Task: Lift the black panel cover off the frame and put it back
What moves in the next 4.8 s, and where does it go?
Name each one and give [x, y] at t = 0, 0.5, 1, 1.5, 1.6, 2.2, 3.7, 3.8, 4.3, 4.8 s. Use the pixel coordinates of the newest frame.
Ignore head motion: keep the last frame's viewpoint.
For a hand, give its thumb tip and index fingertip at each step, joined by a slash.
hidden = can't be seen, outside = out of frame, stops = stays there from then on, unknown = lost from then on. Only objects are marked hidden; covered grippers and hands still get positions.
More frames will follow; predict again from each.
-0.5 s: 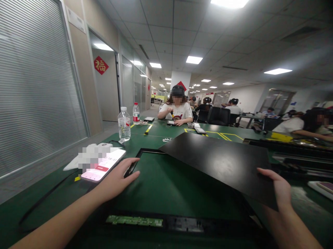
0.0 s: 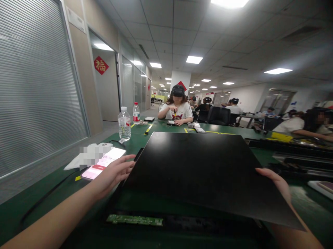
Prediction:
black panel cover: [200, 169] [178, 172] [171, 170] [168, 171] [169, 172] [172, 176] [175, 179] stops
left hand: [135, 161]/[136, 156] [129, 156]/[132, 152] [127, 156]/[131, 148] [128, 157]/[132, 149] [130, 160]/[133, 150] [135, 165]/[138, 154] [141, 170]/[138, 160] stops
right hand: [251, 171]/[243, 168] [229, 174]/[224, 176] [225, 176]/[219, 173] [229, 174]/[226, 168] [229, 173]/[226, 168] [230, 174]/[226, 171] [231, 176]/[227, 175] stops

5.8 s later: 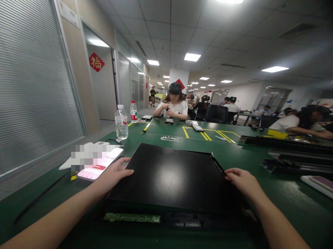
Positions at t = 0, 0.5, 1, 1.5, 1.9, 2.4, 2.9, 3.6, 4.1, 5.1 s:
left hand: [137, 169]/[135, 158] [137, 169]/[135, 159] [139, 170]/[135, 159] [138, 169]/[135, 158] [137, 166]/[134, 157] [134, 161]/[136, 155] [133, 169]/[133, 162] [131, 173]/[132, 166] [131, 174]/[132, 166] [128, 207]/[144, 181]

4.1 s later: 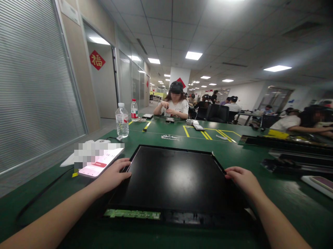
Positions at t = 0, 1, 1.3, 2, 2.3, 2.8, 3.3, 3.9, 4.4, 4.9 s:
black monitor frame with green circuit board: [174, 217] [174, 217] [174, 217] [174, 217] [174, 216] [174, 215] [174, 215] [174, 215] [174, 209] [174, 207]
left hand: [131, 172]/[132, 164] [128, 204]/[144, 179] [122, 205]/[144, 179] [123, 203]/[142, 184] [122, 201]/[141, 184] [132, 177]/[138, 167] [128, 171]/[130, 162] [125, 172]/[129, 168] [128, 163]/[130, 159] [132, 162]/[132, 157]

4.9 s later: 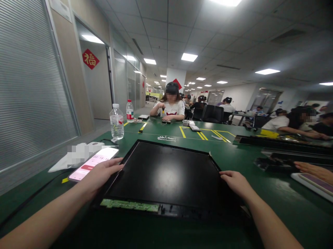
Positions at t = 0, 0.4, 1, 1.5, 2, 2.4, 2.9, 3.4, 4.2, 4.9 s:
black panel cover: [170, 174] [170, 174] [171, 175] [171, 174] [169, 174] [168, 174] [167, 168] [170, 163] hidden hidden
black monitor frame with green circuit board: [171, 210] [171, 209] [172, 211] [171, 212] [168, 215] stops
left hand: [127, 165]/[127, 159] [129, 168]/[124, 156] [131, 171]/[129, 159] [131, 171]/[130, 159] [130, 169]/[127, 159] [128, 165]/[128, 156] [127, 156]/[128, 145] [123, 154]/[124, 142] [127, 162]/[129, 154] [132, 185]/[138, 171]
right hand: [223, 176]/[218, 174] [223, 176]/[218, 174] [222, 176]/[218, 174] [222, 176]/[218, 174] [220, 175]/[216, 173] [220, 175]/[215, 171] [218, 171]/[216, 168] [221, 166]/[218, 165] unknown

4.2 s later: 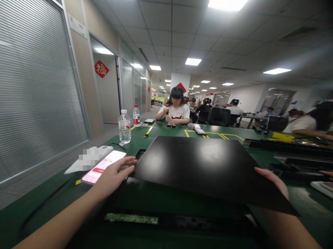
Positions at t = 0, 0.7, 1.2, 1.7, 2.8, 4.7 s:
black panel cover: hidden hidden [258, 167] [247, 169] [248, 168] [184, 169]
left hand: [135, 166]/[136, 158] [139, 188]/[145, 175] [139, 189]/[145, 176] [139, 189]/[145, 175] [140, 190]/[147, 178] [124, 155]/[132, 155]

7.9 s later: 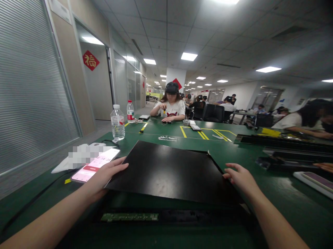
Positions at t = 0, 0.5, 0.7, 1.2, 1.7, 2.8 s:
right hand: [226, 169]/[225, 165] [225, 170]/[224, 166] [225, 171]/[223, 167] [225, 172]/[221, 169] stops

